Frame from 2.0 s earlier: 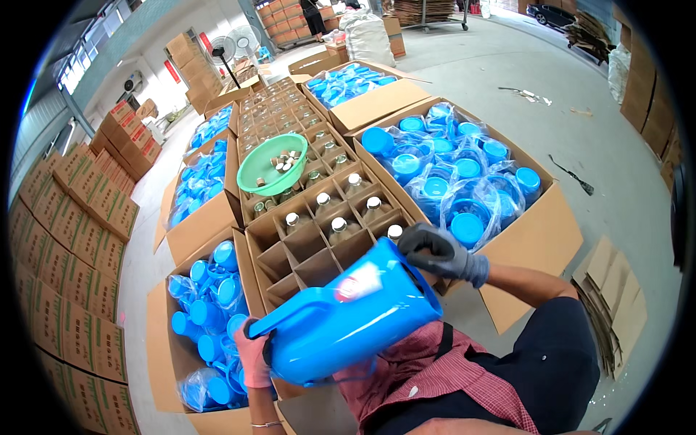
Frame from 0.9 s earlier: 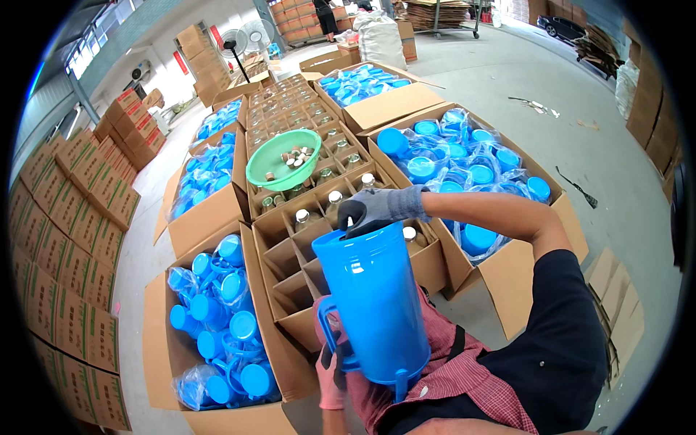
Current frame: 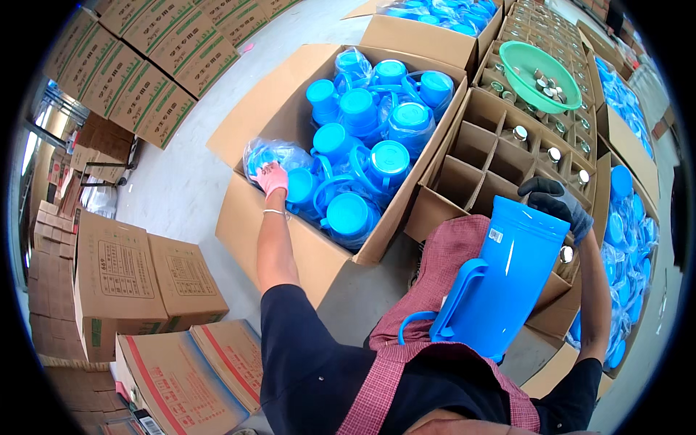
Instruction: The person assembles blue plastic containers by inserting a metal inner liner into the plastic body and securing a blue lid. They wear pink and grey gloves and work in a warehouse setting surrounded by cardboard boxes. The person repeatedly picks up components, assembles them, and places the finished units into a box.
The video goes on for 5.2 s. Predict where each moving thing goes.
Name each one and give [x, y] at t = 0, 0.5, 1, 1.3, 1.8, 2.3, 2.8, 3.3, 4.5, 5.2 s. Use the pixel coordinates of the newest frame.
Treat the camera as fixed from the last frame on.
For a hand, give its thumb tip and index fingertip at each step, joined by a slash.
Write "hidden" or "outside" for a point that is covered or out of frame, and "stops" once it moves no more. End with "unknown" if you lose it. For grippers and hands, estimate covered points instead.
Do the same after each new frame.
blue plastic thermos jug: [502, 281] [494, 283] [494, 283] [494, 283] [494, 283] [494, 283] [495, 284] [305, 123] [300, 147] [313, 136]
clear plastic bag: [272, 158] [378, 142] [461, 177] [496, 173] [484, 163] [471, 246] [494, 268] [297, 123] [298, 147] hidden
left hand: [278, 166]/[269, 158] [484, 173]/[484, 164] [452, 191]/[456, 176] [480, 183]/[483, 168] [451, 171]/[439, 160] [409, 276]/[415, 268] [440, 324]/[430, 288] [304, 166]/[301, 157] [305, 156]/[305, 151] [420, 230]/[421, 217]
right hand: [534, 202]/[525, 199] [466, 153]/[453, 126] [562, 175]/[556, 171] [570, 162]/[543, 172] [557, 200]/[561, 180] [525, 301]/[524, 287] [537, 270]/[539, 245] [476, 287]/[479, 259] [490, 267]/[480, 259] [577, 318]/[600, 310]

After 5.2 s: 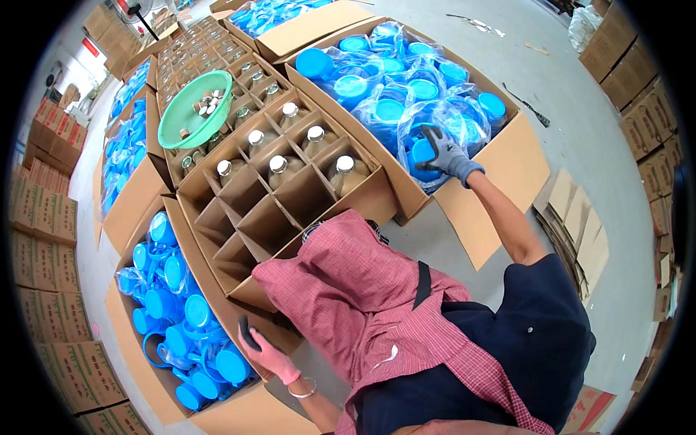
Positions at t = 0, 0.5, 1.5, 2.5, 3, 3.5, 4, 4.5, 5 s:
blue cup lid: [425, 158] [377, 142] [173, 352] [161, 353] stops
blue plastic thermos body: [424, 161] [424, 161] hidden [424, 154] [496, 98] [322, 268] [344, 286] [343, 280] [327, 288]
clear plastic bag: [419, 130] hidden hidden [416, 132] [496, 73] [289, 231] [358, 302] [350, 305] [350, 305]
blue thermos top with spout: hidden [420, 169] hidden [422, 165] [521, 38] [284, 196] [295, 230] [289, 224] [272, 240]
left hand: [250, 330]/[243, 322] [346, 246]/[296, 212] [161, 351]/[157, 360] [234, 327]/[220, 319] [256, 194]/[252, 170] [243, 225]/[243, 205] [341, 360]/[344, 352] [256, 225]/[261, 219] [232, 251]/[236, 236]
right hand: [419, 162]/[423, 129] [393, 157]/[376, 94] [299, 273]/[283, 264] [431, 142]/[428, 123] outside [227, 89]/[220, 69] [295, 225]/[290, 202] [295, 211]/[273, 198] [256, 226]/[243, 199]

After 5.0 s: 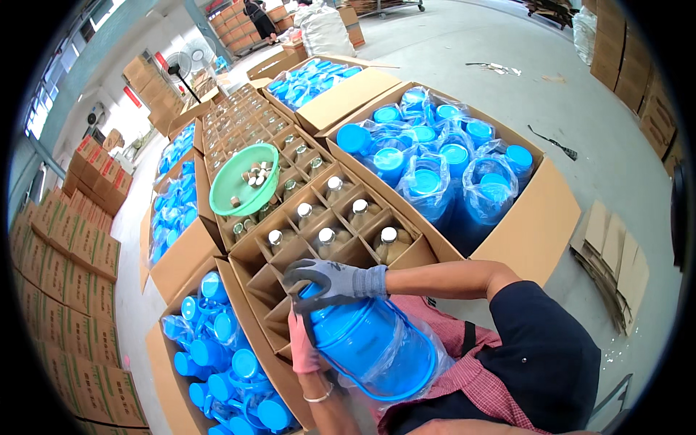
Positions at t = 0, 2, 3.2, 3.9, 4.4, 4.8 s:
blue thermos top with spout: [326, 304] [295, 289] [252, 282] [272, 232] [292, 236] [283, 242]
silver thermos liner: [391, 244] [389, 248] [292, 237] [319, 239] [313, 247] [305, 252]
left hand: [288, 312]/[292, 299] [301, 300]/[283, 301] [243, 300]/[235, 299] [264, 244]/[236, 230] [307, 248]/[251, 223] [300, 256]/[242, 231]
right hand: [312, 293]/[300, 268] [387, 251]/[377, 231] [270, 229]/[258, 191] [309, 174]/[298, 172] [318, 180]/[307, 194] [312, 204]/[302, 209]

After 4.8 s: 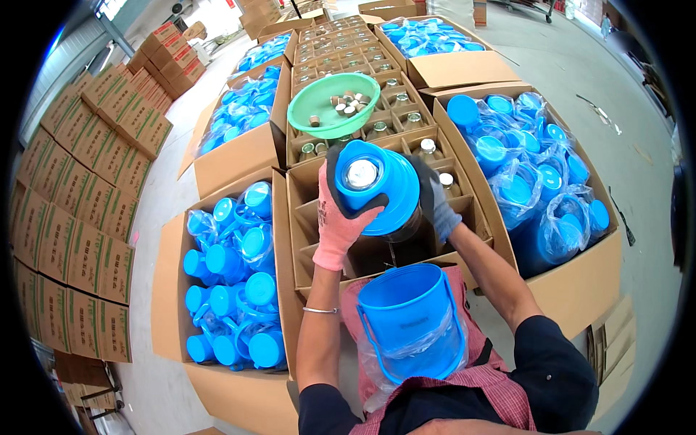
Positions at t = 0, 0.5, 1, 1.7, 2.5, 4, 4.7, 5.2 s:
blue thermos top with spout: [375, 185] [385, 184] [390, 183] [384, 178] [378, 164] [403, 185] [402, 183] [400, 189]
silver thermos liner: [389, 204] [392, 198] [391, 193] [382, 186] [402, 192] [418, 189] [422, 184] [407, 201]
translucent sealing ring: hidden hidden hidden [371, 171] hidden [403, 178] [400, 162] [416, 159]
left hand: [387, 208]/[333, 154] [390, 219]/[360, 145] [408, 204]/[348, 149] [413, 193]/[337, 147] [411, 197]/[343, 155] [423, 210]/[392, 178] [415, 203]/[386, 172] [413, 206]/[352, 161]
right hand: [416, 158]/[397, 158] [420, 153]/[406, 156] [420, 181]/[425, 158] [393, 182]/[375, 170] [401, 190]/[391, 179] [418, 165]/[405, 151] [431, 171]/[412, 159] [432, 170]/[431, 170]

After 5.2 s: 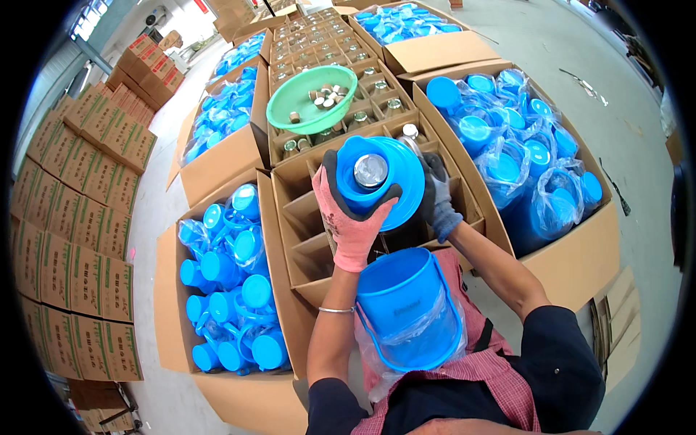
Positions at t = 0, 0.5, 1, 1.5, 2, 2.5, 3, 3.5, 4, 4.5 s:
blue thermos top with spout: [380, 182] [346, 172] [323, 180] [362, 194] [334, 206] [373, 216] [410, 284] [402, 286] [397, 282] [394, 281]
silver thermos liner: [386, 194] [396, 195] [393, 198] [402, 216] [398, 237] stops
translucent sealing ring: [395, 149] [406, 146] [400, 147] [413, 186] [406, 193] [377, 195] [422, 284] [407, 282] [401, 276] [395, 276]
left hand: [396, 197]/[328, 158] [320, 179]/[280, 155] [306, 194]/[294, 180] [337, 187]/[338, 181] [314, 210]/[313, 202] [390, 238]/[368, 202] [444, 311]/[413, 295] [417, 320]/[400, 291] [417, 315]/[399, 283] [416, 316]/[394, 287]
right hand: [414, 158]/[413, 158] [414, 153]/[409, 155] [418, 148]/[409, 150] [420, 188]/[417, 190] [409, 191]/[408, 190] [400, 216]/[386, 202] [432, 268]/[420, 228] [428, 282]/[419, 259] [423, 276]/[415, 253] [423, 273]/[412, 252]

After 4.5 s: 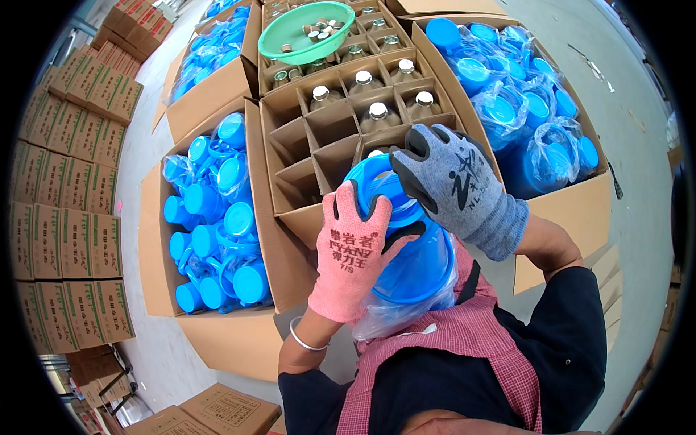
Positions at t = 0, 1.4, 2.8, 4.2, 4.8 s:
blue thermos top with spout: [382, 192] [408, 203] [413, 217] [412, 226] [403, 220]
translucent sealing ring: [383, 185] [429, 210] hidden [409, 232] [402, 227]
left hand: [404, 237]/[381, 200] [427, 262]/[421, 230] [418, 287]/[424, 260] [392, 276]/[402, 244] [391, 271]/[401, 220]
right hand: [413, 184]/[402, 158] [474, 247]/[459, 232] [455, 244]/[453, 237] [440, 280]/[410, 249] [458, 237]/[458, 202]

